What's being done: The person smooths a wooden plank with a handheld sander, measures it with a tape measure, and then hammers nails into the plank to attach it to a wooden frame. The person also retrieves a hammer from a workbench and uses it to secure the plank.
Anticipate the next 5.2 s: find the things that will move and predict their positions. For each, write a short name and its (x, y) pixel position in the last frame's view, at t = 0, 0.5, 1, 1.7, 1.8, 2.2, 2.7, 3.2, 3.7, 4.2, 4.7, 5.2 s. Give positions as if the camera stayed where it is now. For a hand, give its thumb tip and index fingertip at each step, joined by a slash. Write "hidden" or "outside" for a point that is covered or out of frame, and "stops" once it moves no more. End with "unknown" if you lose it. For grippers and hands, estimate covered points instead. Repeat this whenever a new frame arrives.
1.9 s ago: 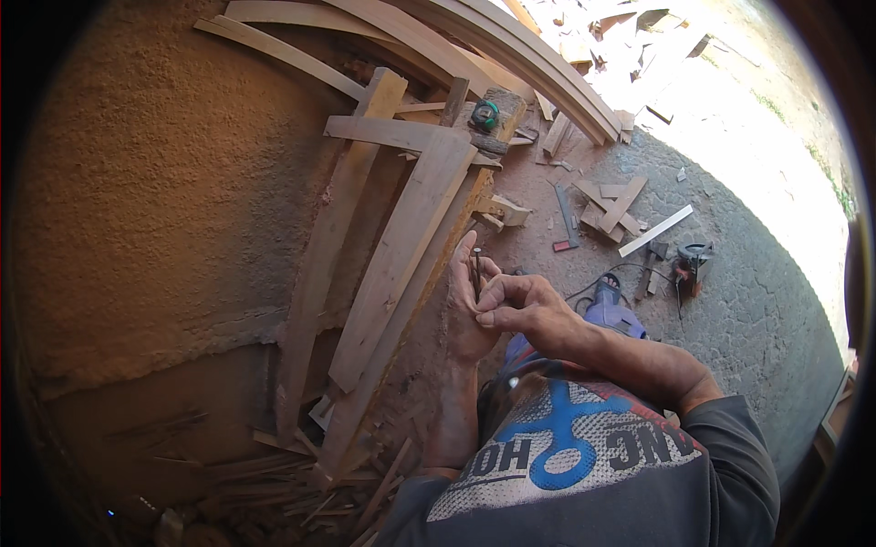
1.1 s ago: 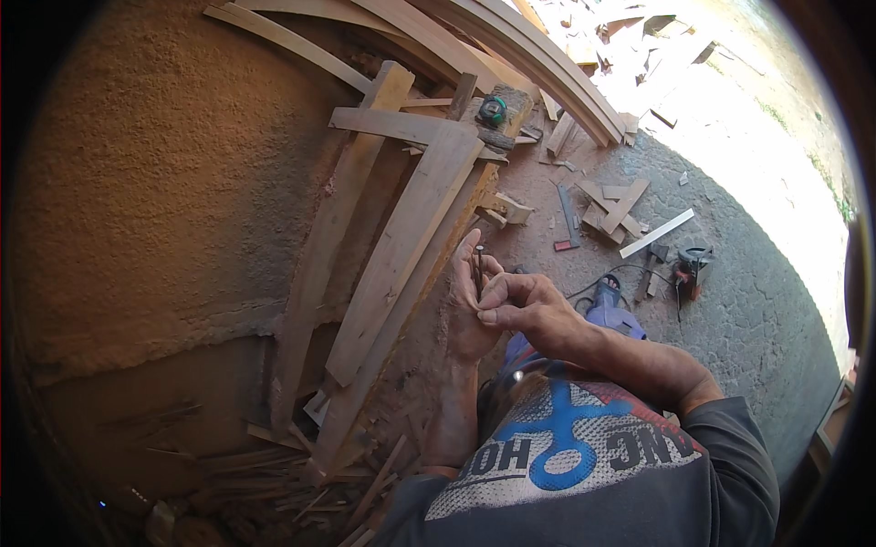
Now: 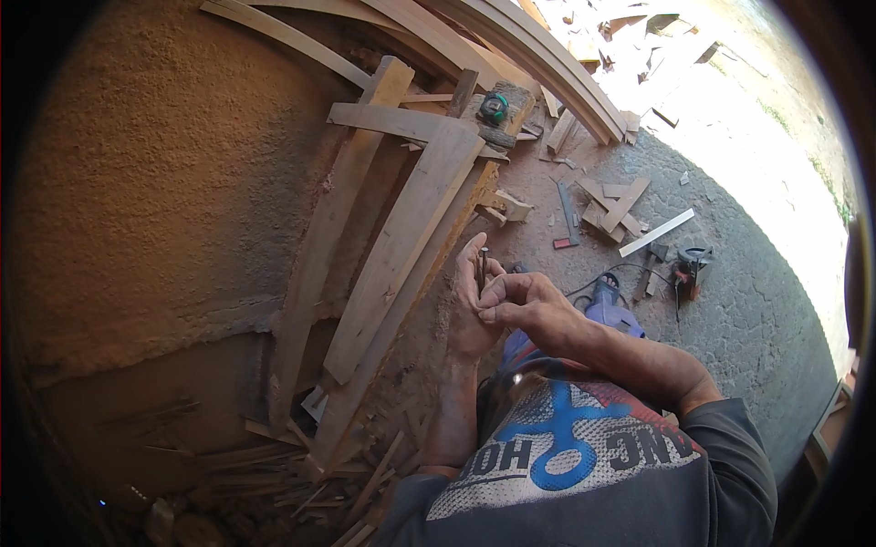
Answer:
green tape measure: (494, 108) (494, 108) (494, 108) (494, 108) (494, 108) (497, 103) (541, 121) (572, 224) (583, 285) stops
hatchet with wooden handle: (656, 264) (656, 264) (656, 264) (656, 264) (656, 264) (656, 264) (656, 264) (656, 264) (656, 264) (658, 252) (613, 220) (563, 231)
bunch of long nails: (482, 269) (480, 266) (477, 265) (474, 263) (455, 258) (418, 224) (410, 193) (409, 190) (408, 186) (406, 182) (438, 160) (453, 147)
left hand: (521, 296)/(482, 237) (524, 293)/(480, 233) (514, 292)/(476, 231) (491, 271)/(471, 241) (468, 262)/(461, 243) (411, 206)/(415, 205) (401, 171)/(406, 171) (381, 166)/(380, 164) (366, 168)/(371, 166) (405, 172)/(397, 164) (441, 160)/(442, 158) (462, 143)/(462, 143)
right hand: (486, 319)/(483, 314) (483, 315)/(482, 312) (476, 319)/(480, 312) (489, 253)/(498, 273) (498, 217)/(505, 239) (494, 114)/(503, 98) (529, 131)/(552, 116) (586, 284)/(604, 282) (644, 270)/(654, 269) (657, 244)/(665, 244) (614, 216)/(607, 215) (552, 249)/(558, 236)

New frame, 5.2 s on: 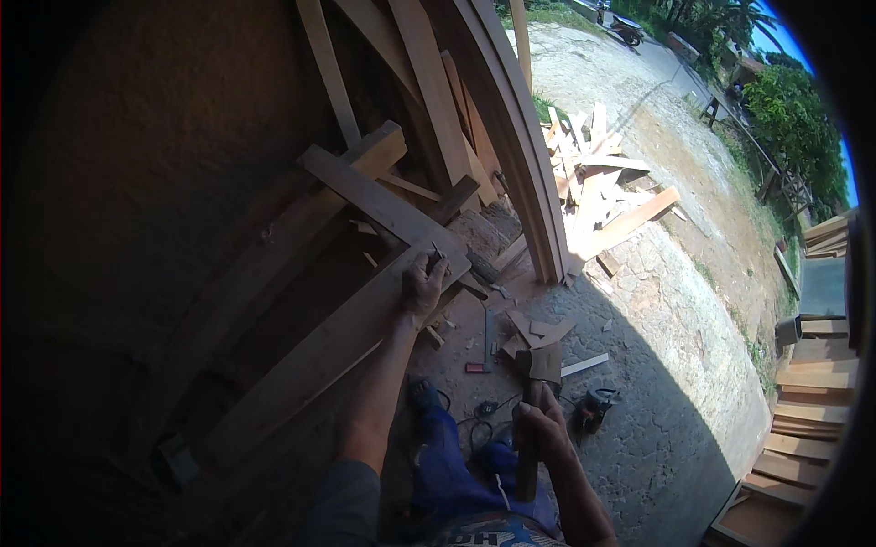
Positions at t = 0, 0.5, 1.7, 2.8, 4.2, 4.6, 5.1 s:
hatchet with wooden handle: (538, 390) (548, 412) (540, 356) (500, 268) (482, 260) (534, 276) (493, 291)
long steel nail: hidden hidden (447, 256) (450, 258) (454, 262) (440, 273) (440, 273)
left hand: (443, 260)/(441, 259) (438, 256)/(440, 249) (448, 259)/(450, 256) (449, 264)/(450, 262) (458, 261)/(457, 258) (414, 296)/(393, 268) (386, 344)/(374, 291)
right hand: (523, 406)/(525, 390) (530, 427)/(533, 417) (523, 383)/(530, 352) (490, 302)/(498, 277) (489, 293)/(492, 268) (508, 285)/(520, 276) (473, 295)/(483, 292)

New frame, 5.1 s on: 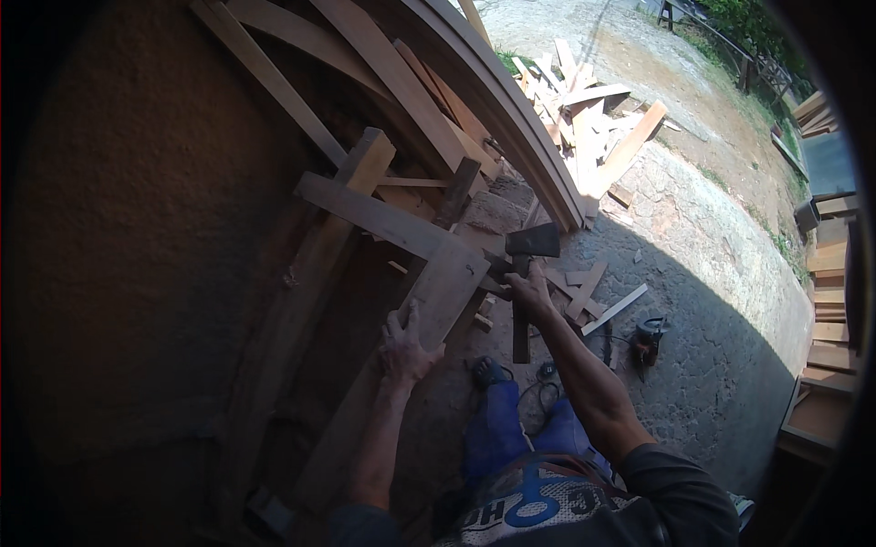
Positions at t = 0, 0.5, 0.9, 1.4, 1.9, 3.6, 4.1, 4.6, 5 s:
hatchet with wooden handle: (527, 264) (528, 265) (538, 271) (535, 234) (529, 271) (492, 256) (505, 239) (523, 240) (747, 148)
left hand: (441, 347)/(414, 301) (431, 320)/(398, 294) (411, 314)/(398, 301) (410, 314)/(401, 302) (412, 312)/(404, 299) (411, 315)/(402, 300) (413, 312)/(404, 297) (410, 306)/(401, 288) (415, 313)/(409, 299)
right hand: (509, 274)/(516, 267) (518, 283)/(528, 265) (523, 308)/(524, 274) (511, 285)/(512, 253) (545, 304)/(526, 273) (520, 269)/(531, 243) (517, 282)/(512, 245) (533, 278)/(524, 248) (529, 243)/(536, 216)

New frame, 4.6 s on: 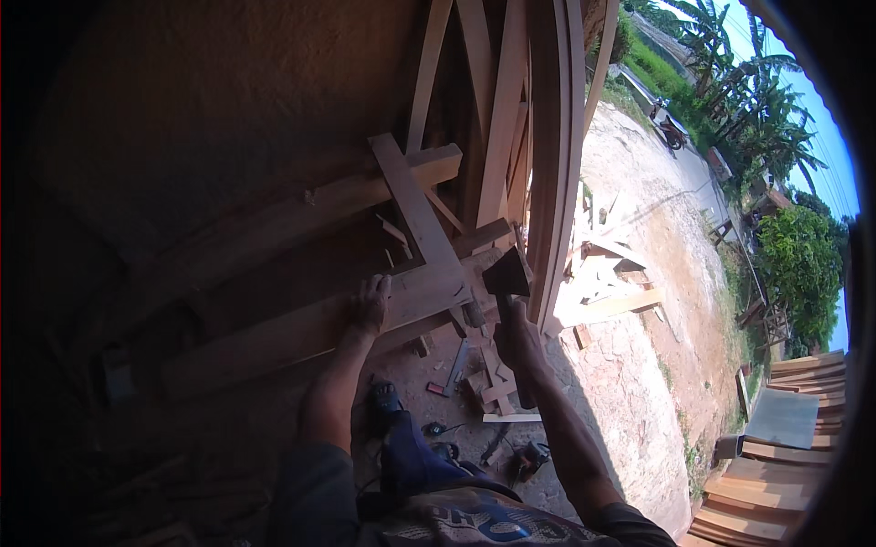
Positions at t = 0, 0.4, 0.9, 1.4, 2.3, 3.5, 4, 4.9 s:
hatchet with wooden handle: (509, 295) (704, 291) (562, 280) (512, 324) (509, 370) (518, 366) (532, 372) (476, 247)
long steel nail: hidden hidden hidden hidden (401, 221) (431, 201) (446, 224) (455, 234)
left hand: (381, 290)/(385, 272) (381, 298)/(384, 284) (375, 298)/(379, 284) (377, 295)/(379, 285) (410, 290)/(418, 290) (427, 268)/(426, 276) (429, 259)/(424, 266) (437, 260)/(429, 263)
right hand: (498, 327)/(506, 301) (540, 279)/(554, 266) (522, 305)/(551, 269) (492, 356)/(507, 342) (483, 391)/(493, 388) (495, 386)/(502, 384) (512, 393)/(517, 389) (479, 286)/(485, 260)

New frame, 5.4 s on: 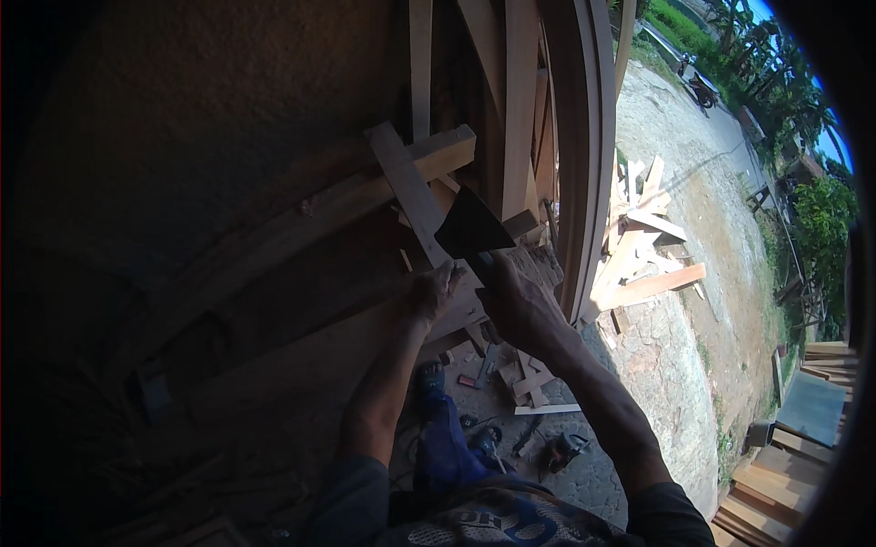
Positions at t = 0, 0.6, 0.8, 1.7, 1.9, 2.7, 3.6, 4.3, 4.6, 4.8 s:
hatchet with wooden handle: (480, 249) (515, 267) (529, 290) (501, 315) (488, 327) (513, 321) (443, 289) (448, 315) (465, 286) (480, 289)
left hand: (462, 270)/(454, 269) (440, 278)/(438, 277) (393, 277)/(390, 282) (383, 289)/(377, 299) (366, 299)/(361, 308) (364, 303)/(359, 313) (370, 300)/(367, 309) (362, 285)/(361, 292) (371, 286)/(370, 291) (406, 275)/(402, 287)
right hand: (485, 294)/(492, 259) (504, 308)/(519, 292) (509, 322)/(521, 317) (478, 338)/(489, 319) (461, 350)/(472, 333) (488, 348)/(499, 337) (453, 333)/(462, 307) (469, 322)/(460, 299) (470, 334)/(481, 310) (472, 343)/(487, 324)

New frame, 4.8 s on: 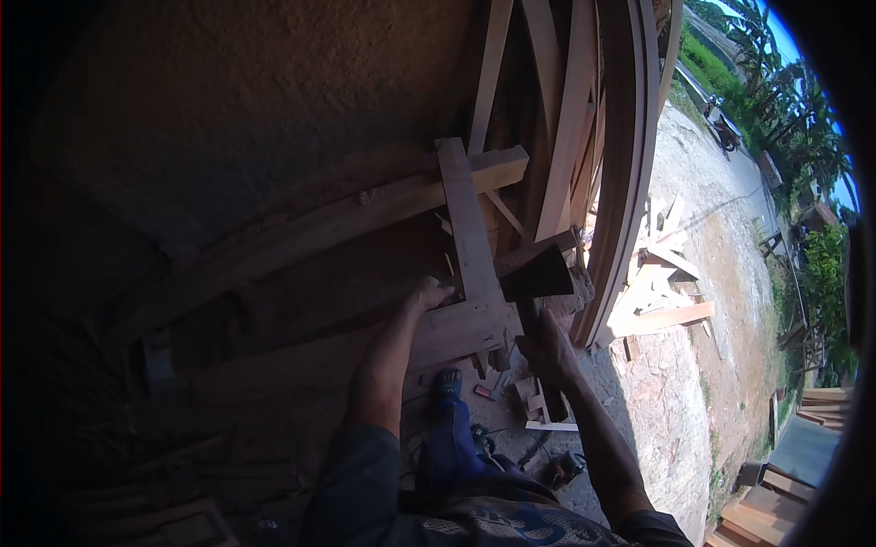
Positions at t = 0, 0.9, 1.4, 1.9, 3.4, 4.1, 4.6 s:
hatchet with wooden handle: (534, 294) (545, 349) (556, 358) (548, 327) (507, 294) (519, 301) (517, 293)
long steel nail: hidden (440, 304) (455, 292) (478, 297) (480, 303) stops
left hand: (454, 278)/(447, 289) (427, 286)/(438, 289) (461, 295)/(462, 296) (477, 301)/(475, 303) (482, 301)/(480, 300) (431, 296)/(425, 304) (426, 286)/(421, 293)
right hand: (522, 341)/(536, 326) (528, 381)/(538, 371) (539, 390)/(546, 381) (536, 373)/(546, 351) (525, 321)/(523, 296) (523, 337)/(523, 306) (534, 314)/(534, 300)

